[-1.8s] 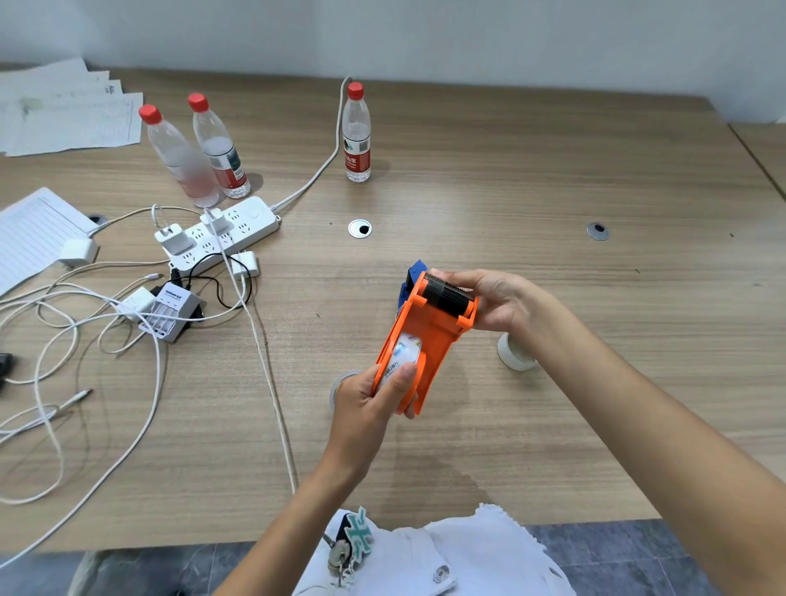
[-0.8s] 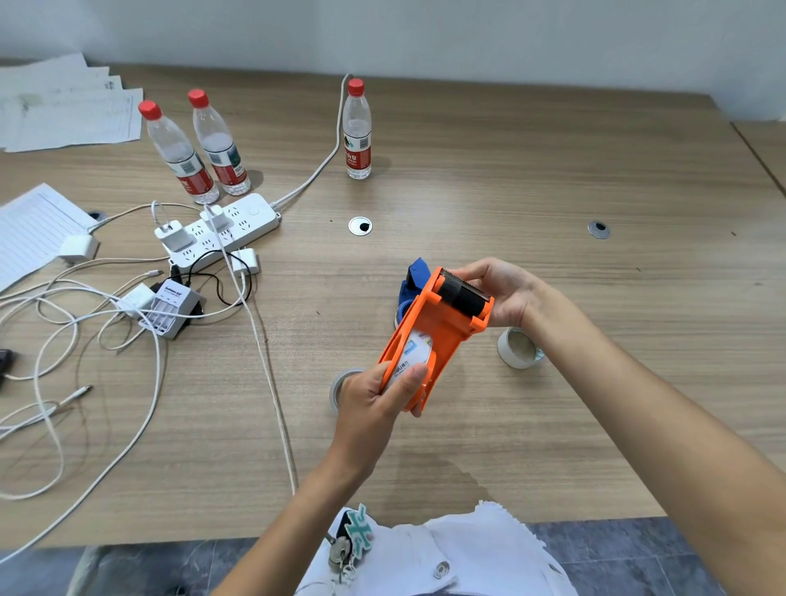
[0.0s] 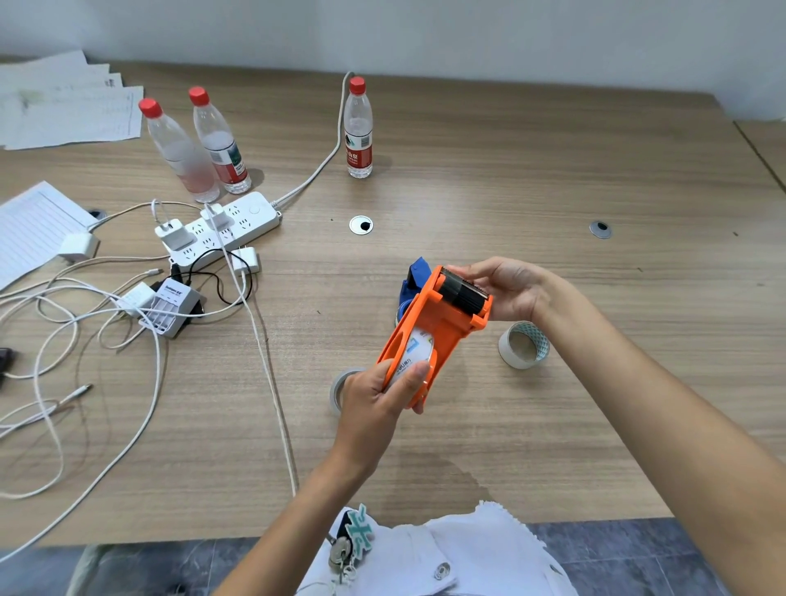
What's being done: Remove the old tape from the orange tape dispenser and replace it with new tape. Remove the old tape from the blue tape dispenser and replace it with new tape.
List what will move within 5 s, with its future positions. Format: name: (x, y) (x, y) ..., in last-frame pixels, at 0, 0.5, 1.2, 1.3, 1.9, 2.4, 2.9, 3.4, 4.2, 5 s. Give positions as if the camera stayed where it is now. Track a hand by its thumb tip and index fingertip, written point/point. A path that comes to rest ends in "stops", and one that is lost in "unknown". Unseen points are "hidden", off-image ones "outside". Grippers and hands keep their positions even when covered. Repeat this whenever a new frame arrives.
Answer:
orange tape dispenser: (434, 333) (436, 342) (429, 344) (430, 341) (392, 315) (367, 304) stops
blue tape dispenser: (413, 288) (413, 288) (413, 288) (413, 288) (413, 288) (413, 288) (413, 288) (416, 293) (449, 296) (443, 303)
narrow white tape roll: hidden hidden hidden hidden hidden hidden hidden (407, 322) (435, 300) (433, 290)
left hand: (423, 363)/(422, 394) (431, 375)/(426, 410) (421, 367)/(420, 409) (420, 363)/(420, 407) (383, 306)/(395, 335) (344, 289)/(368, 317) (353, 276)/(360, 306) (347, 296)/(337, 295) (445, 305)/(444, 318) (436, 278)/(444, 287)
right hand: (446, 274)/(439, 275) (459, 291)/(442, 295) (432, 302)/(433, 294) (427, 308)/(434, 299) (418, 314)/(411, 322) (373, 308)/(362, 314) (389, 298)/(390, 292) (421, 308)/(440, 301) (439, 319)/(429, 318) (461, 296)/(467, 297)

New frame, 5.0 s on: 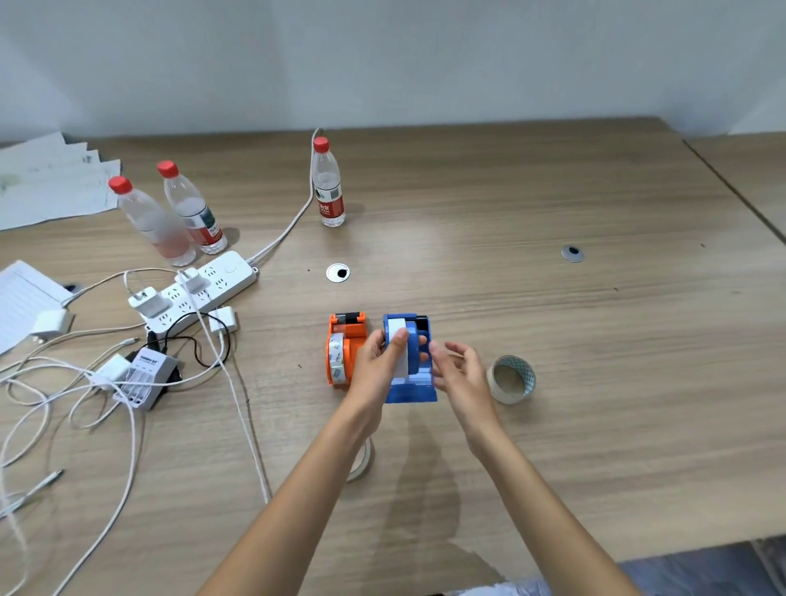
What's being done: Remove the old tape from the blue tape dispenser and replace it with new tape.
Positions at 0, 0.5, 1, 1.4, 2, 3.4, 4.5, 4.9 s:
blue tape dispenser: (409, 358) (419, 363) (419, 363) (421, 359) (417, 357) (446, 381) (458, 363) (454, 384)
narrow white tape roll: (398, 345) (451, 349) (509, 375) (544, 374) (569, 374) stops
narrow greyish-white tape roll: (351, 457) (351, 457) (351, 457) (351, 457) (351, 457) (488, 347) (441, 348) (444, 354)
left hand: (405, 328)/(415, 336) (403, 327)/(425, 334) (392, 336)/(417, 342) (392, 335)/(413, 339) (393, 331)/(414, 340) (418, 348)/(441, 354) (446, 329)/(456, 335) (437, 325)/(458, 333)
right hand: (432, 343)/(441, 341) (440, 340)/(462, 337) (490, 384)/(527, 365) (523, 386)/(566, 366) (379, 484)/(387, 427) (489, 355)/(481, 363) (431, 390)/(450, 332) (437, 390)/(440, 322)

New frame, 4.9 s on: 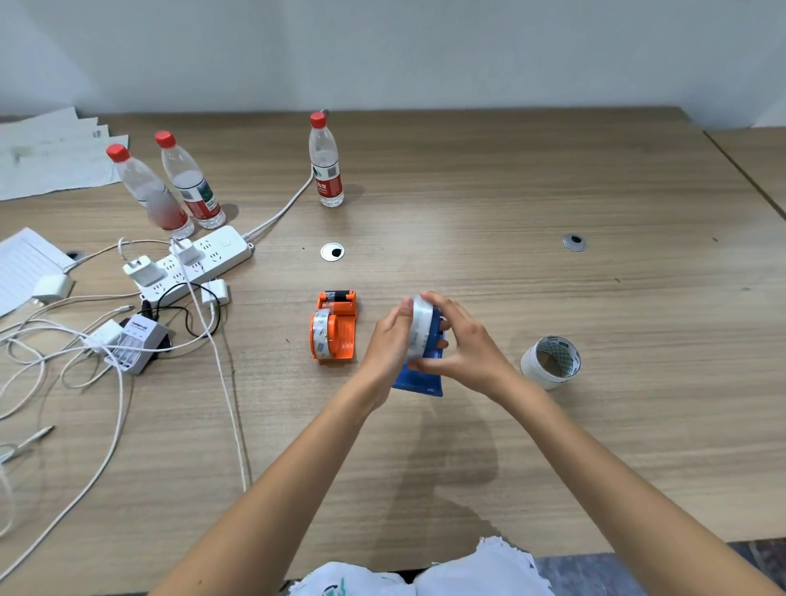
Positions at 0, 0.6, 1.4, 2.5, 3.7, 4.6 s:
blue tape dispenser: (422, 353) (436, 352) (434, 357) (449, 359) (450, 373) (449, 375)
narrow greyish-white tape roll: (421, 327) (435, 332) (434, 340) (435, 360) (437, 399) (425, 388)
left hand: (413, 296)/(436, 306) (450, 329)/(449, 312) (442, 319)/(451, 323) (439, 340)/(446, 351) (450, 359)/(443, 377) (435, 345)/(441, 369)
right hand: (412, 363)/(420, 295) (442, 308)/(430, 296) (437, 295)/(439, 303) (463, 268)/(461, 280) (456, 270)/(452, 279) (469, 283)/(460, 284)

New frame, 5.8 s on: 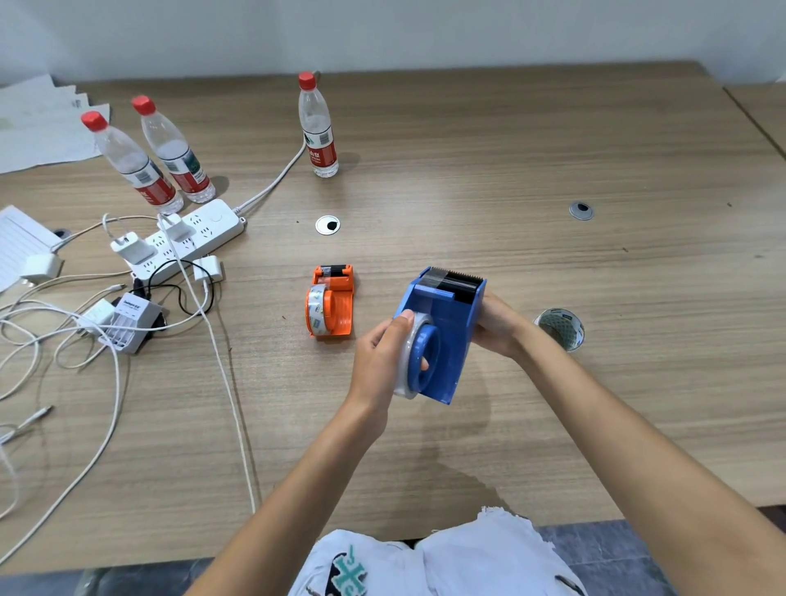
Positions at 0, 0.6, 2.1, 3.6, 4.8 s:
blue tape dispenser: (440, 333) (438, 328) (447, 325) (393, 295) (400, 290)
narrow greyish-white tape roll: (411, 355) (409, 351) (419, 347) (379, 306) (396, 302)
left hand: (412, 313)/(427, 334) (411, 309)/(423, 336) (425, 308)/(429, 339) (355, 259)/(383, 277) (378, 282)/(389, 290)
right hand: (434, 293)/(418, 291) (451, 287)/(430, 291) (444, 284)/(441, 287) (412, 276)/(411, 291) (380, 277)/(396, 299)

